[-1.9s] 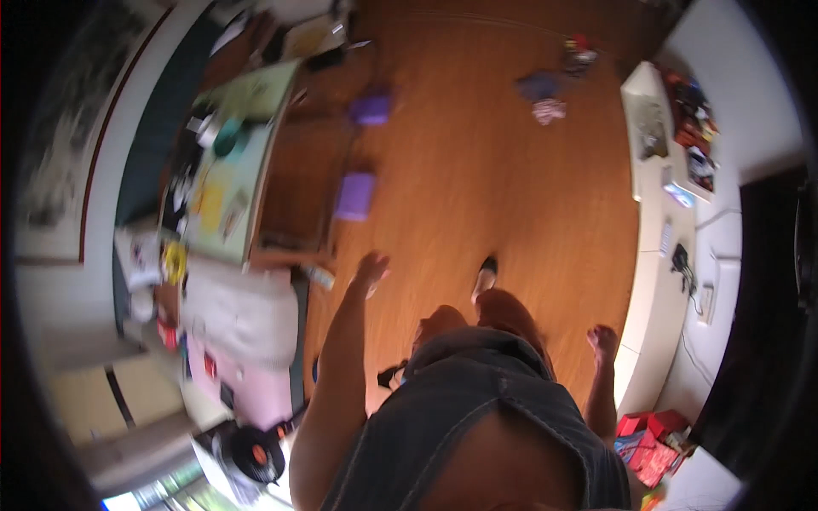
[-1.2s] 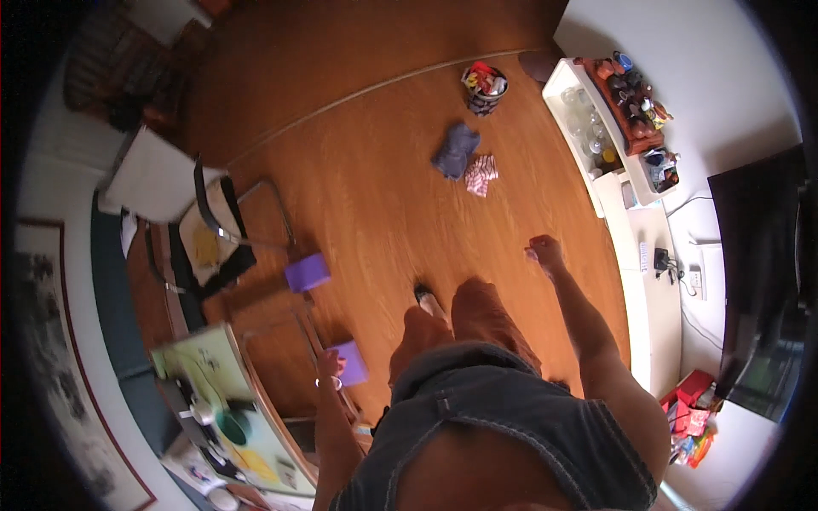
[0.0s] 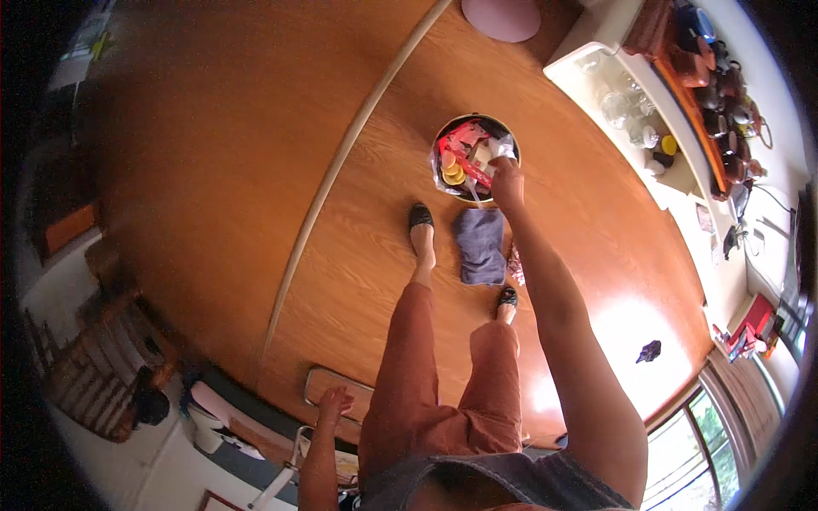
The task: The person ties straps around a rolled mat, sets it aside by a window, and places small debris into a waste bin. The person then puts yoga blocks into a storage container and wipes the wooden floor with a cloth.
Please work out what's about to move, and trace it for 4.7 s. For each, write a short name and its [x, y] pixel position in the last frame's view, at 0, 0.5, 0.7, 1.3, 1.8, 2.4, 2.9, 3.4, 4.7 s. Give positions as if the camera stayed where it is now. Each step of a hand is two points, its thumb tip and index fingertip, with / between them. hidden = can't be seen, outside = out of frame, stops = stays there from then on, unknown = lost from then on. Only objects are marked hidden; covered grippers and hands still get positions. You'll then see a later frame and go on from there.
purple yoga block: [489, 425] [489, 425] [489, 425] [489, 425] [489, 425] [489, 425] [489, 425] [490, 418] [483, 393]
purple yoga block: [418, 404] [418, 404] [418, 404] [418, 404] [418, 404] [418, 404] [418, 404] [418, 404] [449, 412]
left hand: [343, 386]/[347, 391] [289, 374]/[295, 379] [285, 339]/[289, 343] [306, 279]/[303, 275] [405, 366]/[402, 364] [466, 433]/[467, 425] [505, 424]/[515, 411] [498, 417]/[514, 421] [495, 395]/[492, 390]
right hand: [498, 172]/[494, 162] [470, 168]/[478, 149] [492, 231]/[494, 233] [397, 378]/[393, 380] [353, 397]/[347, 393] [422, 443]/[415, 440] [414, 406]/[403, 398] [406, 387]/[393, 374] [435, 405]/[434, 401]

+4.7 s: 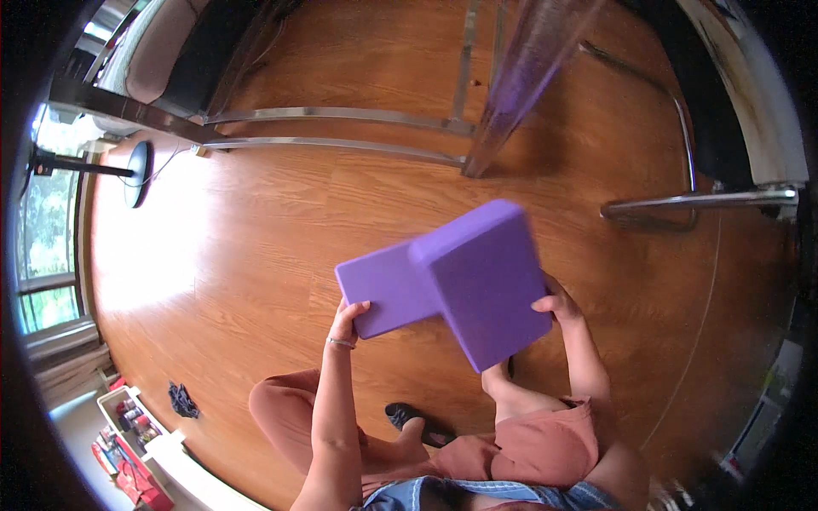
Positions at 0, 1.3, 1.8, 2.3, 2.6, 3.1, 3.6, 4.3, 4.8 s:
purple yoga block: [389, 289] [359, 272] [355, 281] [355, 281] [373, 277] [282, 355] outside hidden hidden
purple yoga block: [486, 284] [415, 297] [415, 302] [415, 306] [435, 289] [332, 362] hidden hidden hidden
left hand: [360, 301]/[362, 284] [421, 291]/[384, 264] [422, 287]/[386, 259] [394, 317]/[343, 320] [428, 315]/[405, 310] [333, 382]/[335, 363] unknown
right hand: [536, 302]/[517, 265] [482, 90]/[478, 76] [532, 158]/[532, 150] [475, 234]/[467, 237] [451, 241]/[450, 251] [381, 255]/[386, 259] outside/[261, 507] unknown

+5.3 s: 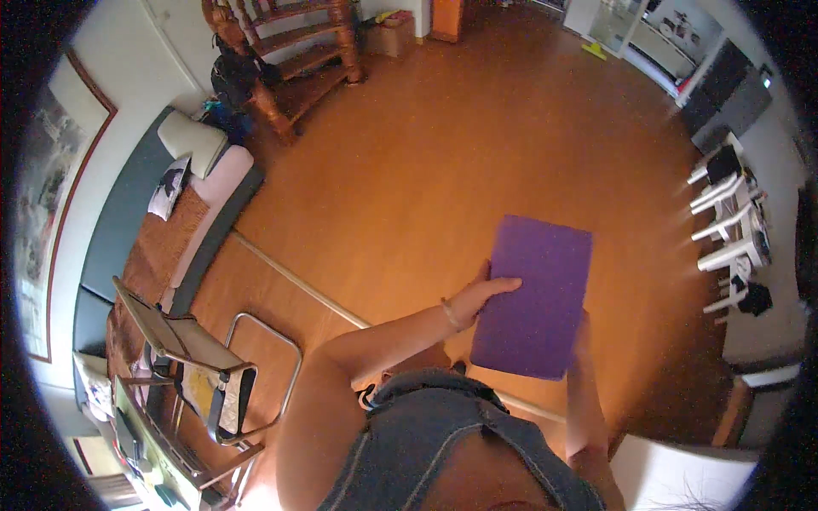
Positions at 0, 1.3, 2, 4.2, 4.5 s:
purple yoga block: hidden [441, 22] [439, 2] hidden hidden
purple yoga block: [534, 296] [470, 27] [460, 4] [409, 20] [416, 30]
left hand: [516, 281]/[510, 268] [457, 25]/[460, 38] [451, 1]/[449, 11] [407, 15]/[393, 22] [389, 25]/[375, 20]

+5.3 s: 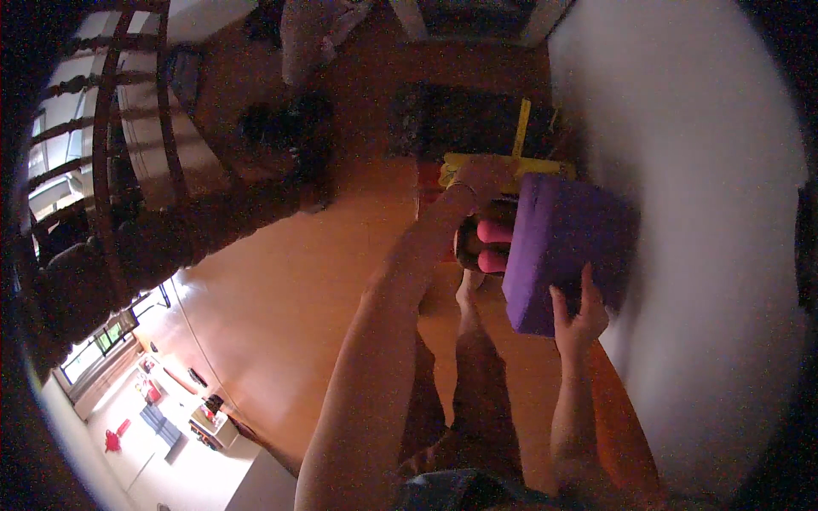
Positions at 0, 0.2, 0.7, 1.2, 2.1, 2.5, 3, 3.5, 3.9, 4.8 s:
purple yoga block: [523, 249] [531, 238] [534, 234] [533, 233] [540, 234] [584, 241] [584, 241] hidden hidden hidden
purple yoga block: [578, 255] [588, 255] [592, 248] [592, 247] [595, 239] [629, 229] [629, 229] hidden hidden hidden
folded yellow sheet: [509, 172] [514, 173] [517, 167] [510, 122] [494, 177] [400, 250] [304, 421] [272, 481] [242, 476] [197, 441]
left hand: [493, 190]/[515, 165] [490, 182]/[511, 157] [486, 164]/[511, 141] [442, 154]/[448, 150] [506, 243]/[510, 237] [424, 304]/[433, 294] [349, 443]/[350, 429] [319, 480]/[314, 466] [258, 473]/[255, 463] [207, 439]/[204, 434]
right hand: [559, 288]/[589, 265] [580, 287]/[604, 265] [587, 283]/[609, 262] [582, 282]/[604, 261] [592, 264]/[611, 247] [622, 267]/[623, 245] [387, 407]/[380, 397] [276, 481]/[281, 475] [245, 473]/[249, 467] [187, 430]/[193, 424]

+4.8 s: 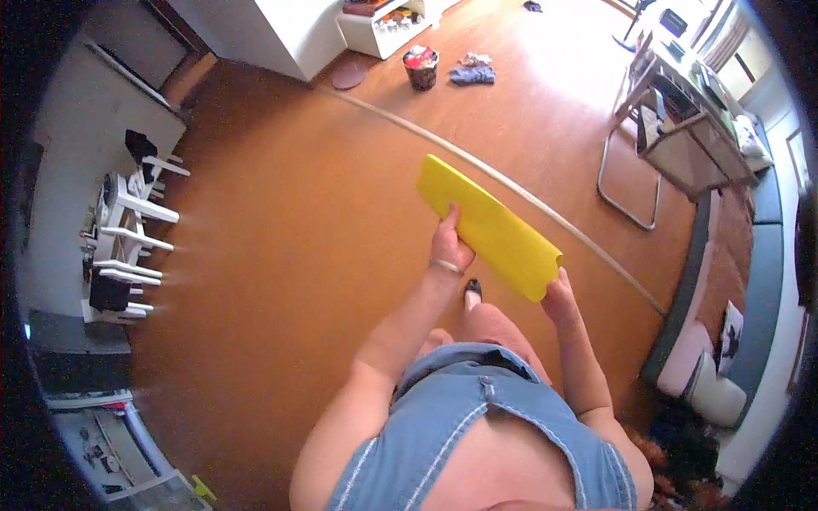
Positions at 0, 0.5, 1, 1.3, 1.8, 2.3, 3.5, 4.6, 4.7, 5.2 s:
folded yellow sheet: [489, 229] [430, 96] [464, 44] [452, 28] [459, 56] [437, 60] [428, 61] [414, 45] [410, 47] [410, 65]
left hand: [456, 202]/[467, 195] [407, 104]/[413, 102] [404, 59]/[407, 63] [392, 59]/[390, 63] [408, 61]/[409, 62] [416, 68]/[416, 68] [420, 67]/[416, 70] [412, 54]/[411, 52] [409, 57]/[409, 55] [410, 70]/[399, 70]
right hand: [544, 280]/[528, 260] [470, 110]/[470, 112] [488, 57]/[487, 56] [480, 42]/[472, 34] [473, 55]/[473, 58] [449, 58]/[449, 62] [437, 60]/[438, 64] [402, 51]/[415, 59] [406, 51]/[416, 60] [434, 69]/[438, 75]

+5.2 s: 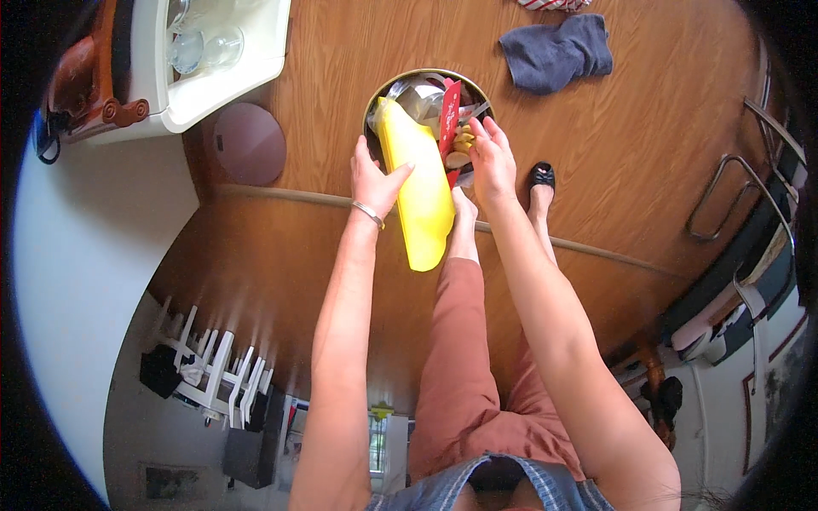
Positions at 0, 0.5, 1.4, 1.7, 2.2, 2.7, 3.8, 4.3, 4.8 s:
red and white striped cloth: [555, 4] [555, 4] [555, 4] [555, 4] [555, 4] [555, 4] outside [722, 31] outside
left hand: [413, 166]/[366, 138] [402, 188]/[352, 172] [537, 317]/[519, 316] [655, 309]/[644, 309] [742, 274]/[734, 276] [755, 286]/[747, 285] [573, 90]/[524, 66] [534, 40]/[502, 34] [549, 13]/[529, 4]
right hand: [481, 138]/[485, 119] [514, 196]/[515, 193] [600, 333]/[599, 333] [663, 321]/[661, 323] [762, 286]/[761, 286] [781, 240]/[776, 228] outside [723, 21]/[720, 16] outside

